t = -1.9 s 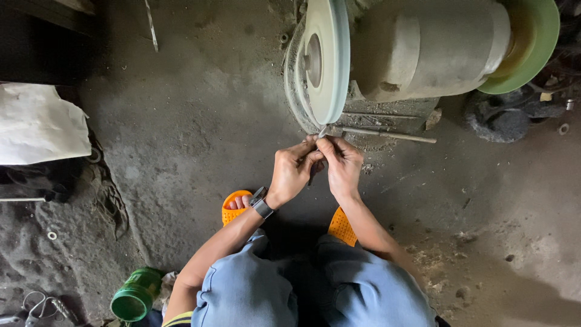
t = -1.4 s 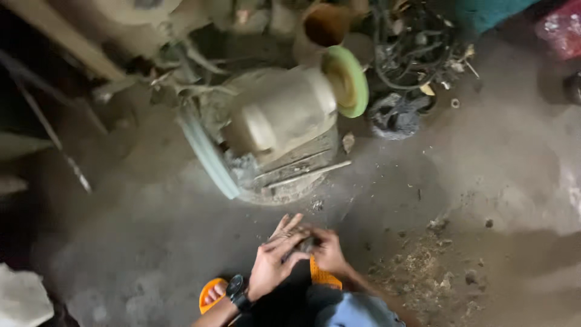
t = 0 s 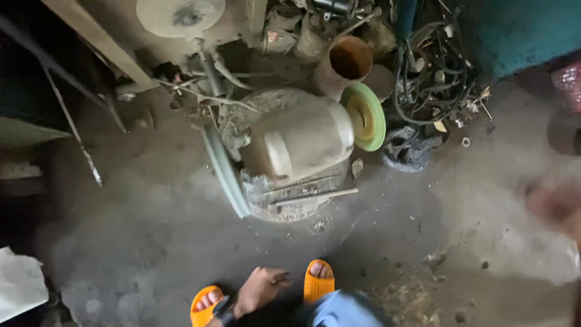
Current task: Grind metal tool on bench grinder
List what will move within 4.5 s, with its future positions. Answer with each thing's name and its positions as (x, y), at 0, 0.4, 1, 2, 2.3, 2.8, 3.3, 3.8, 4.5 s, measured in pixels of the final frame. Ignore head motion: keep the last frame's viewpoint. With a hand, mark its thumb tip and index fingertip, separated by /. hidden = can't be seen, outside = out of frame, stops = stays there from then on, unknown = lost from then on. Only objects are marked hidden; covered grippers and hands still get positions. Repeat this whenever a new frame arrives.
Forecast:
metal twist drill bit: hidden (414, 261) (276, 286) (265, 312) (248, 326) (212, 316) (216, 316) outside outside
left hand: (288, 282)/(289, 279) (308, 310)/(315, 298) (280, 313)/(272, 293) (273, 326)/(267, 308) outside/(239, 315) outside/(217, 322) outside/(219, 325) outside outside
right hand: (532, 222)/(528, 219) (413, 274)/(403, 276) (304, 289)/(299, 267) (258, 325)/(258, 310) outside/(235, 325) outside/(215, 322) outside/(220, 317) outside outside

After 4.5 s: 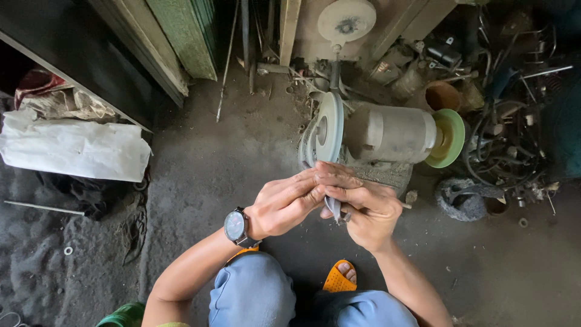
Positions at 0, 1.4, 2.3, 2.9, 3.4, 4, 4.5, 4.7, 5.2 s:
metal twist drill bit: (333, 205) (326, 184) stops
right hand: (320, 205)/(323, 189) (319, 179)/(321, 184) stops

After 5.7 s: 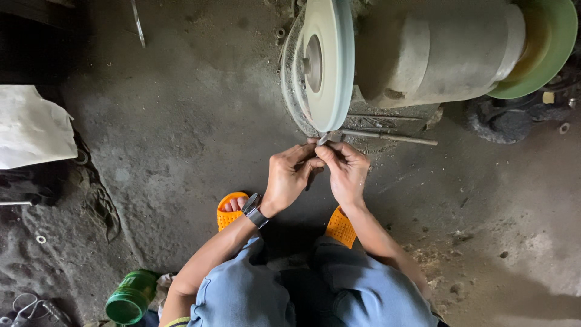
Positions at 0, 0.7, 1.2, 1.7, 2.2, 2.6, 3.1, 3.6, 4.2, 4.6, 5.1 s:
metal twist drill bit: (320, 146) (320, 146) (321, 146) (321, 146) (320, 146) (320, 146) (321, 146) (329, 183) (338, 213) (340, 220) (340, 221)
left hand: (325, 160)/(323, 148) (326, 161)/(322, 149) (324, 160)/(322, 147) (325, 160)/(323, 148) (324, 159)/(322, 148) (326, 160)/(323, 146) (324, 160)/(322, 149) (332, 199)/(320, 188) (336, 217)/(325, 213) (333, 217)/(327, 211) (332, 216)/(330, 208)
right hand: (309, 144)/(311, 150) (312, 144)/(313, 149) (312, 144)/(313, 149) (311, 143)/(313, 150) (312, 144)/(314, 151) (313, 144)/(315, 151) (312, 143)/(314, 149) (321, 178)/(317, 178) (337, 218)/(322, 205) (338, 221)/(325, 204) (337, 224)/(326, 206)

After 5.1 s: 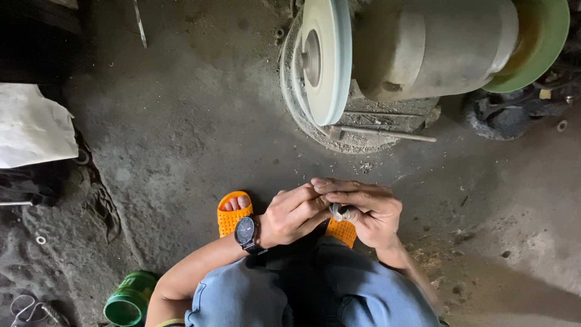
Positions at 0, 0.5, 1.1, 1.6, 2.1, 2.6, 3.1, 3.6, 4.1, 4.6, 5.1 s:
metal twist drill bit: (340, 212) (338, 202) (334, 183) (320, 144) stops
left hand: (332, 208)/(330, 200) (331, 203)/(329, 193) (335, 191)/(327, 177) (325, 160)/(320, 150) (324, 157)/(321, 149) stops
right hand: (336, 214)/(325, 196) (334, 204)/(325, 188) (335, 183)/(331, 174) (311, 142)/(312, 148) stops

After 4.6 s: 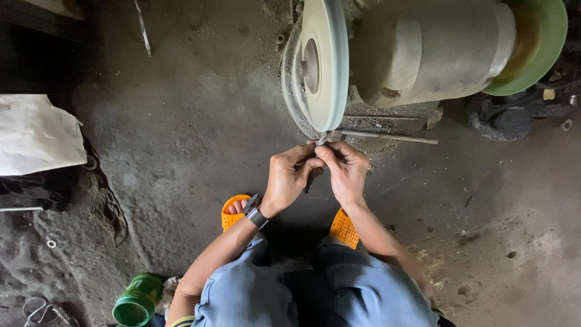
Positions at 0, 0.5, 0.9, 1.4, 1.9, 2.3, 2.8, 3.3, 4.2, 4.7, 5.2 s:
metal twist drill bit: (320, 145) (319, 145) (319, 146) (319, 145) (455, 213) outside outside outside (329, 198) (330, 195) (335, 203)
left hand: (322, 159)/(322, 153) (323, 158)/(322, 155) (321, 157)/(322, 148) (321, 158)/(321, 149) (330, 204)/(329, 202) (323, 207)/(319, 200) (308, 196)/(307, 193) (321, 205)/(316, 204) (331, 208)/(334, 198) (332, 203)/(335, 198) (332, 209)/(343, 205)
right hand: (314, 142)/(316, 151) (314, 142)/(317, 151) (315, 142)/(317, 150) (313, 142)/(314, 150) (481, 211)/(477, 200) outside outside outside (340, 204)/(325, 209) (335, 213)/(325, 215) (336, 219)/(327, 210)

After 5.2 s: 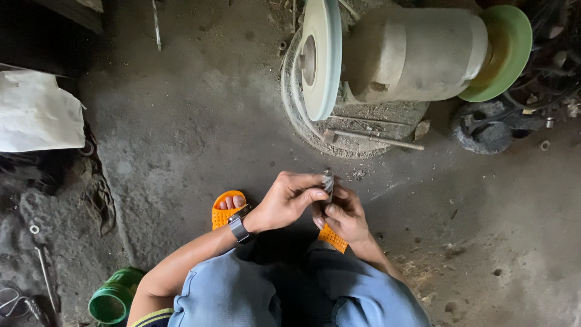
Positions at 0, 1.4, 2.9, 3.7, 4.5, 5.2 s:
metal twist drill bit: (327, 188) (281, 137) (282, 125) (315, 153) (312, 137) (312, 136)
left hand: (324, 191)/(334, 187) (284, 159)/(289, 131) (280, 158)/(311, 139) (321, 159)/(321, 152) (311, 136)/(319, 149) (309, 137)/(318, 149)
right hand: (327, 206)/(319, 197) (282, 164)/(288, 152) (259, 152)/(297, 118) (316, 151)/(317, 149) (309, 136)/(310, 139) (308, 133)/(309, 138)

